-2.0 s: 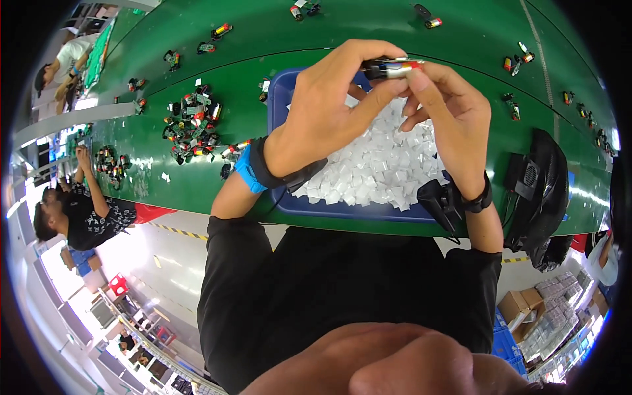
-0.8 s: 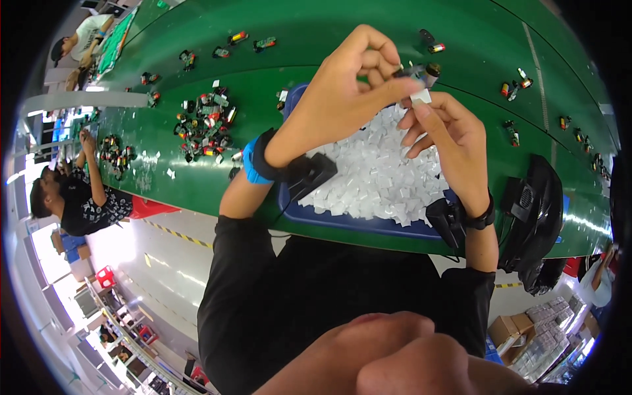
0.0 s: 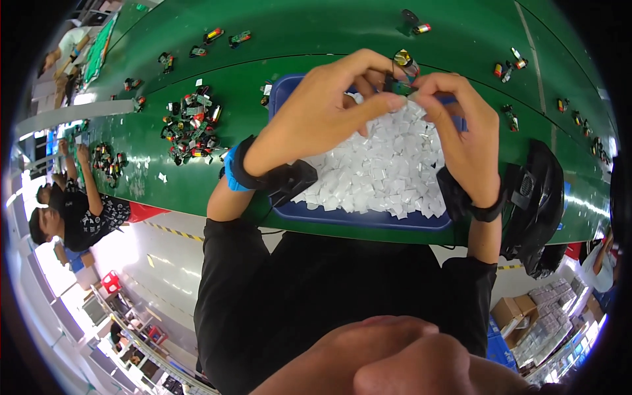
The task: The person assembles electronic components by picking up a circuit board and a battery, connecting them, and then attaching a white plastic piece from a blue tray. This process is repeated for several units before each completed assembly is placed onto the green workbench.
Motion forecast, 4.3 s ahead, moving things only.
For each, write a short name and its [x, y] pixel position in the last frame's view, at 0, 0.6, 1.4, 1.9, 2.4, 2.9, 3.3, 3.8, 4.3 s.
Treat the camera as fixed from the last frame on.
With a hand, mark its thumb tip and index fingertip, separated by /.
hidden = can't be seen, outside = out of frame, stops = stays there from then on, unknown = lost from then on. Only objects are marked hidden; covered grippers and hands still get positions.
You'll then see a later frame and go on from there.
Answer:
battery and circuit board assembly: [403, 73] [417, 105] [429, 117] [433, 111] [406, 95] [410, 93] [420, 82] [426, 95] [358, 29]
left hand: [395, 99]/[399, 78] [404, 128]/[407, 93] [402, 111]/[409, 88] [402, 94]/[414, 77] [390, 100]/[409, 74] [403, 106]/[407, 76] [403, 95]/[406, 54] [399, 105]/[416, 72] [378, 45]/[367, 24]
right hand: [424, 101]/[427, 88] [421, 115]/[426, 99] [432, 125]/[431, 103] [426, 126]/[435, 102] [430, 112]/[430, 101] [429, 101]/[431, 87] [422, 104]/[427, 82] [427, 104]/[417, 86] [426, 96]/[416, 74]

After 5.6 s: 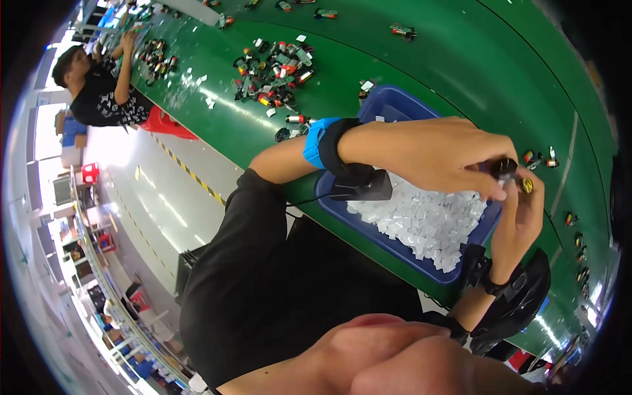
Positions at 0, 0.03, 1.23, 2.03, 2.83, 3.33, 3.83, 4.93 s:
battery and circuit board assembly: [511, 175] [510, 176] [503, 166] [497, 189] [494, 181] [500, 174] [524, 178] [530, 175]
left hand: [499, 188]/[504, 166] [497, 191]/[505, 169] [486, 163]/[489, 156] [471, 168]/[476, 164] [475, 165]/[484, 166] [475, 179]/[487, 165] [489, 170]/[504, 145] [500, 159]/[497, 153]
right hand: [503, 178]/[513, 157] [503, 183]/[513, 163] [495, 181]/[507, 177] [483, 194]/[495, 187] [477, 198]/[493, 190] [493, 183]/[503, 179] [495, 183]/[505, 170] [501, 179]/[514, 168]

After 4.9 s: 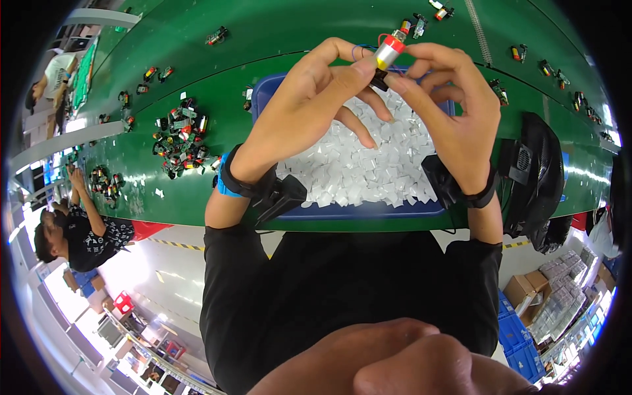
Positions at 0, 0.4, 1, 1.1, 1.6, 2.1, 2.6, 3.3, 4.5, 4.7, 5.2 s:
battery and circuit board assembly: [387, 57] [386, 61] [320, 22] [260, 31] [230, 57] stops
battery and circuit board assembly: [248, 99] [248, 99] [248, 99] [247, 100] [243, 104] [336, 92] [385, 57] [376, 62] [385, 101] [372, 105] [372, 94]
left hand: [374, 65]/[379, 60] [373, 72]/[371, 65] [318, 9]/[311, 21] [275, 19]/[260, 24] [240, 98]/[242, 88] [304, 67]/[320, 73] [373, 83]/[364, 66] [365, 80]/[374, 58] [356, 101]/[363, 94] [359, 89]/[370, 92] [357, 76]/[377, 82]
right hand: [404, 81]/[408, 60] [395, 88]/[399, 71] [404, 77]/[404, 64] [402, 80]/[401, 67] [395, 87]/[391, 78] [367, 119]/[367, 93] [407, 71]/[410, 55] [408, 90]/[410, 79] [393, 109]/[396, 89] [395, 113]/[397, 103] [395, 113]/[392, 96]

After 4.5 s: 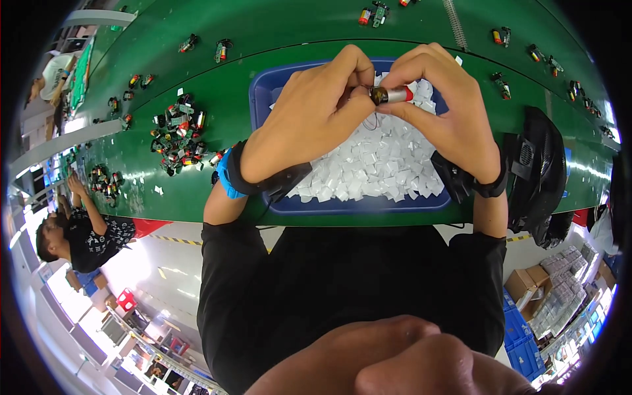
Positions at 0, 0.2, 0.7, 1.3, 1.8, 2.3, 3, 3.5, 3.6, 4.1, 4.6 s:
battery and circuit board assembly: [385, 95] [372, 99] [368, 88] [377, 80] [374, 68] [394, 67] [381, 69] [367, 97] [354, 99] [254, 12] [235, 23]
battery and circuit board assembly: [373, 15] [373, 15] [373, 15] [373, 15] [373, 15] [373, 15] [373, 15] [373, 15] [373, 15] [373, 15] [316, 18]
left hand: [355, 95]/[362, 87] [358, 82]/[370, 86] [356, 69]/[377, 75] [372, 99]/[386, 67] [382, 88]/[384, 56] [378, 89]/[378, 44] [380, 81]/[379, 45] [390, 81]/[395, 57] [389, 81]/[392, 59] [277, 5]/[271, 8] [327, 27]/[317, 7]
right hand: [394, 103]/[396, 83] [396, 106]/[398, 97] [396, 107]/[392, 89] [401, 89]/[396, 79] [418, 82]/[424, 65] [401, 84]/[398, 64] [403, 74]/[380, 65] [427, 76]/[399, 77] [428, 77]/[398, 74] [378, 108]/[364, 91] [380, 115]/[369, 103]

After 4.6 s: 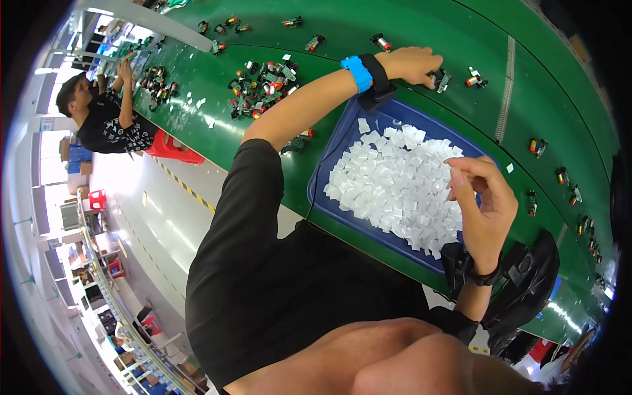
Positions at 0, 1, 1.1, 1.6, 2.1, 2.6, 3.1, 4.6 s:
battery and circuit board assembly: [438, 79] [468, 131] [474, 137] [468, 130] [471, 133] [474, 131] [457, 143] [470, 152]
left hand: [431, 87]/[432, 67] [445, 127]/[466, 103] [449, 132]/[468, 103] [464, 146]/[478, 129] [461, 148]/[476, 125] [458, 142]/[459, 125] [453, 149]/[453, 141] [453, 161]/[469, 139]
right hand: [453, 173]/[451, 161] [473, 153]/[475, 129] [477, 153]/[481, 128] [461, 157]/[480, 136] [474, 159]/[479, 150] [479, 152]/[488, 143] [464, 161]/[473, 147] [471, 165]/[477, 155]

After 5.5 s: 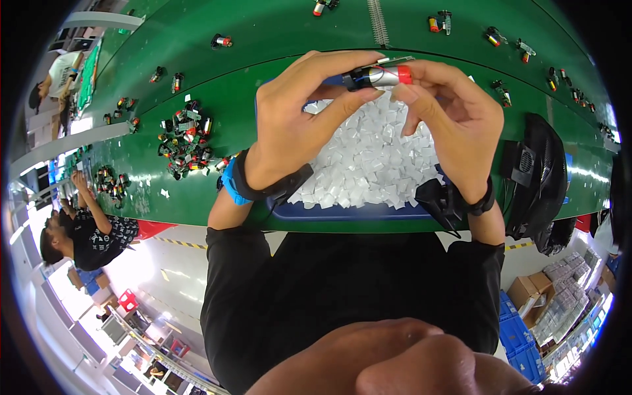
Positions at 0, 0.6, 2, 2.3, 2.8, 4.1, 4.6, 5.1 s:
battery and circuit board assembly: [378, 76] [380, 81] [372, 118] [279, 34] hidden [235, 51] stops
battery and circuit board assembly: [323, 6] [323, 6] [323, 6] [323, 6] [322, 18] [365, 97] [376, 110] [358, 104]
left hand: [371, 94]/[371, 54] [374, 100]/[373, 61] [381, 134]/[367, 113] [282, 34]/[275, 30] [327, 11]/[320, 5] [370, 109]/[371, 78] [371, 112]/[370, 82] [369, 107]/[382, 91]
right hand: [402, 88]/[398, 67] [404, 87]/[404, 62] [385, 108]/[385, 98] [382, 110]/[383, 96] [398, 92]/[400, 72] [405, 77]/[396, 48] [396, 123]/[396, 100] [396, 117]/[395, 106]

